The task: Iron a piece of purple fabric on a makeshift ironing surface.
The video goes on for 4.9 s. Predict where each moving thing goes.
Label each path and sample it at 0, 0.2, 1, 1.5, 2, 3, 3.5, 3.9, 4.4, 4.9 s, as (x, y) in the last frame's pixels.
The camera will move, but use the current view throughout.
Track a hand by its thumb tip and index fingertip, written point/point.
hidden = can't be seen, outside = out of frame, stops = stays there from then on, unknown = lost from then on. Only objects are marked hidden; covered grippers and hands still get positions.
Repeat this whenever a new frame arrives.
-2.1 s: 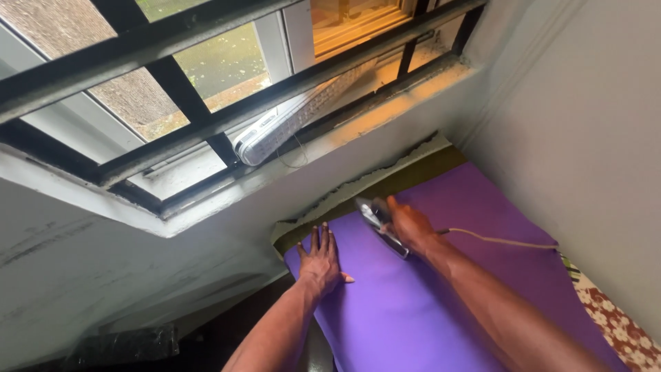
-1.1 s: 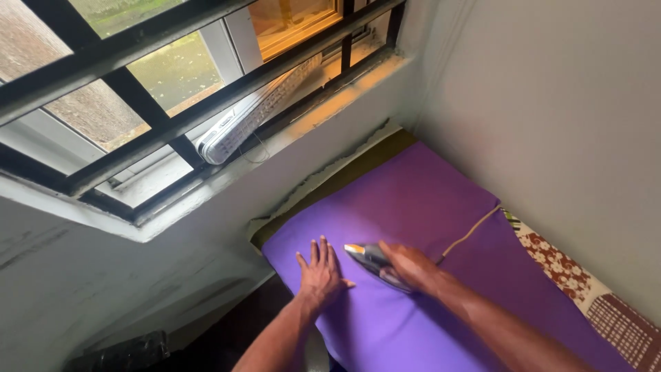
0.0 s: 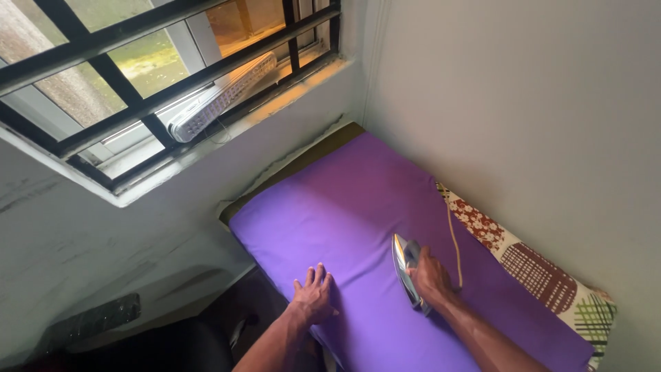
silver and grey corded iron: (410, 273) (407, 267) (380, 287) (383, 290) (394, 307) (409, 316) (379, 311) (370, 310) (406, 336) (418, 338)
left hand: (336, 316)/(328, 273) (335, 315)/(329, 276) (334, 323)/(329, 276) (337, 328)/(333, 276) (354, 334)/(346, 289) (380, 371)/(366, 331) (363, 370)/(349, 333) outside/(348, 336) outside/(354, 352) outside/(365, 371)
right hand: (406, 268)/(419, 258) (404, 263)/(414, 255) (388, 291)/(392, 274) (391, 289)/(393, 283) (399, 311)/(406, 293) (412, 311)/(418, 299) (380, 286)/(382, 302) (373, 308)/(379, 294) (410, 329)/(413, 322) (419, 338)/(426, 324)

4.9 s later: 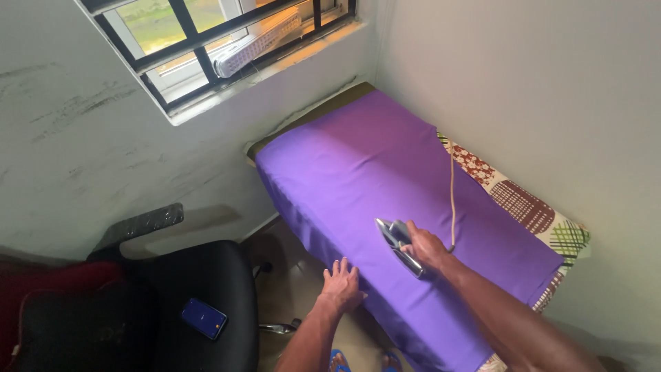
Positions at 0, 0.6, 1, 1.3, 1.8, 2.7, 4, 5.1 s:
silver and grey corded iron: (400, 246) (431, 225) (425, 258) (434, 276) (438, 278) (454, 313) (481, 308) (503, 277)
left hand: (365, 296)/(354, 268) (396, 304)/(381, 278) (414, 318)/(394, 294) (405, 315)/(388, 295) (411, 330)/(391, 306) (434, 371)/(411, 343) (466, 363)/(444, 338) (492, 341)/(470, 311)
right hand: (401, 242)/(408, 238) (432, 224)/(438, 209) (426, 242)/(424, 249) (431, 257)/(427, 264) (438, 257)/(434, 264) (454, 289)/(453, 301) (480, 286)/(480, 301) (504, 276)/(507, 262)

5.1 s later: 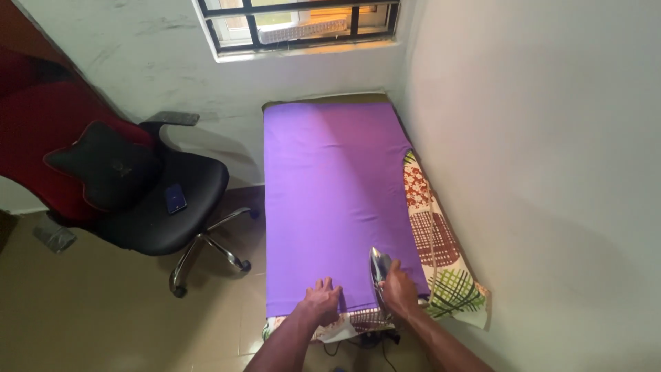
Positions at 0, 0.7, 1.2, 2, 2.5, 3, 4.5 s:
silver and grey corded iron: (381, 279) (372, 255) (365, 241) (382, 233) (397, 238) (404, 261) (417, 300)
left hand: (333, 317)/(337, 289) (337, 314)/(341, 291) (331, 283)/(332, 257) (336, 270)/(336, 239) (340, 276)/(336, 242) (367, 302)/(364, 261) (360, 321)/(366, 294)
right hand: (381, 278)/(393, 270) (373, 241)/(382, 247) (367, 228)/(377, 231) (384, 221)/(393, 218) (400, 227)/(407, 226) (406, 253)/(406, 246) (422, 296)/(420, 282)

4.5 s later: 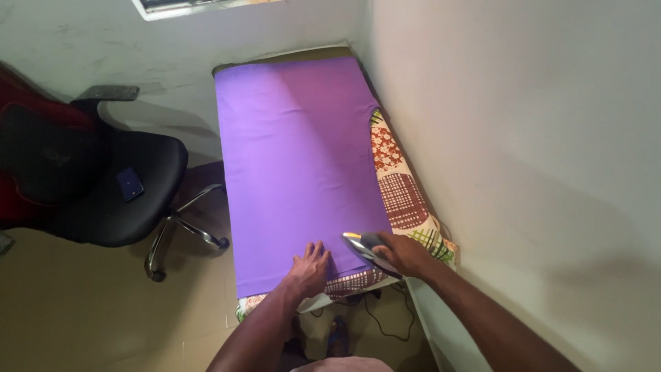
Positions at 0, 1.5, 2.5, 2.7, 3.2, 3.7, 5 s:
silver and grey corded iron: (372, 252) (331, 253) (302, 247) (297, 244) (279, 237) (273, 238) (287, 239)
left hand: (319, 277)/(326, 251) (278, 287)/(276, 257) (263, 276)/(244, 259) (268, 273)/(244, 260) (263, 273)/(251, 259) (271, 275)/(252, 258) (264, 273)/(253, 261)
right hand: (375, 249)/(375, 236) (332, 250)/(330, 237) (304, 246)/(298, 235) (297, 235)/(291, 228) (275, 231)/(273, 225) (270, 231)/(269, 224) (297, 239)/(287, 224)

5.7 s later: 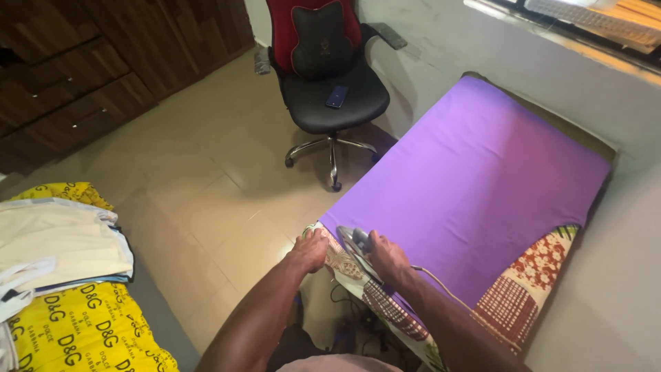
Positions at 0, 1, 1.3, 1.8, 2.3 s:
silver and grey corded iron: (358, 250) (353, 242) (366, 260) (367, 264) (359, 252)
right hand: (368, 248)/(371, 247) (363, 239)/(364, 235) (380, 243)/(373, 258) (381, 246)/(373, 262) (374, 239)/(368, 253)

